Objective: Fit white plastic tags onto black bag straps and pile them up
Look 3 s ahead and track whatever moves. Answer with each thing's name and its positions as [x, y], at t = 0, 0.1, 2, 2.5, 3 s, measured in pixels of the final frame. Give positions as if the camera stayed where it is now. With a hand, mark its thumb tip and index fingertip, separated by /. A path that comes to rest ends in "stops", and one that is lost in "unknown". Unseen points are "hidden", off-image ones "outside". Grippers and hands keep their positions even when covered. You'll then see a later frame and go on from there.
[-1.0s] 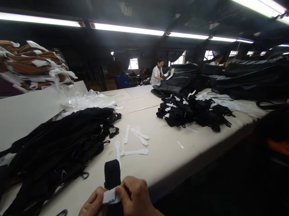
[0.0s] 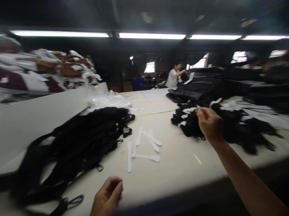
left hand: [119, 176]/[119, 176] [115, 171]/[115, 169] unknown
right hand: [195, 112]/[193, 111] [188, 124]/[185, 122] unknown

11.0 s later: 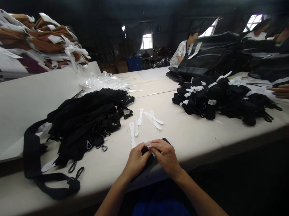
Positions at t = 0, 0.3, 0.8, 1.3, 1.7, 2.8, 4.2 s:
black bag strap: [150, 158] [149, 159] [151, 158] [152, 160] [152, 160] [148, 164] hidden
left hand: [151, 150]/[152, 149] [147, 145]/[149, 147] [147, 147]/[150, 147] [147, 151]/[151, 149] [147, 154]/[152, 150] [142, 148]/[142, 149] [125, 152]/[126, 151]
right hand: [150, 147]/[147, 146] [149, 146]/[146, 147] [149, 146]/[154, 149] [151, 148]/[150, 148] [150, 149]/[149, 149] [151, 150]/[153, 161] [215, 85]/[211, 81]

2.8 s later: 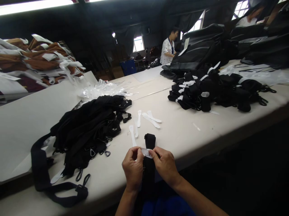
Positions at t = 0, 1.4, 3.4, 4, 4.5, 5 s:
black bag strap: hidden hidden hidden [156, 140] [157, 150] [148, 162]
left hand: [141, 149]/[141, 150] [126, 154]/[127, 153] unknown
right hand: [150, 150]/[154, 159] [198, 80]/[195, 76] unknown

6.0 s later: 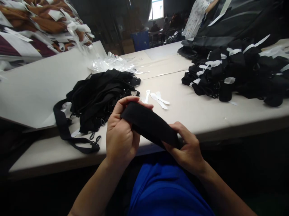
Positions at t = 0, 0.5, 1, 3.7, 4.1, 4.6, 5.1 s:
black bag strap: [150, 125] [143, 129] [136, 130] [162, 138] [138, 145] [143, 158] [140, 159]
white plastic tag: [139, 114] [139, 114] [139, 114] [139, 114] [139, 114] [134, 113] [134, 110]
left hand: [137, 110]/[137, 99] [134, 110]/[131, 106] [127, 103]/[124, 100] [167, 158]/[157, 134] [140, 150]/[143, 150] [147, 165]/[147, 158] [140, 167]/[148, 159]
right hand: [167, 140]/[167, 130] [165, 151]/[164, 153] [152, 149]/[149, 156] [158, 132]/[163, 119] [146, 122]/[144, 121] [135, 116]/[136, 117] [137, 114]/[139, 114]

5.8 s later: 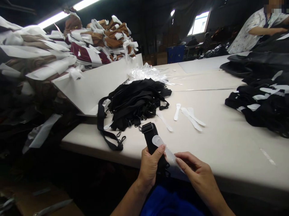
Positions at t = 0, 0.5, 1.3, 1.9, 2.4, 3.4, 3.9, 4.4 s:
black bag strap: [154, 147] [156, 150] [160, 157] [164, 159] [158, 157] [155, 157] [130, 148] [148, 147]
white plastic tag: [168, 152] [171, 164] [178, 181] [184, 189] [178, 193] [177, 187] [153, 163] [173, 168]
white plastic tag: [168, 152] [172, 164] [179, 182] [185, 189] [179, 193] [180, 188] [198, 156] [212, 131]
left hand: [164, 144]/[164, 151] [170, 156]/[166, 164] [173, 164]/[169, 172] [180, 168]/[174, 177] [175, 164]/[173, 164] [168, 160]/[167, 161] [145, 146]/[141, 150] [162, 148]/[161, 155]

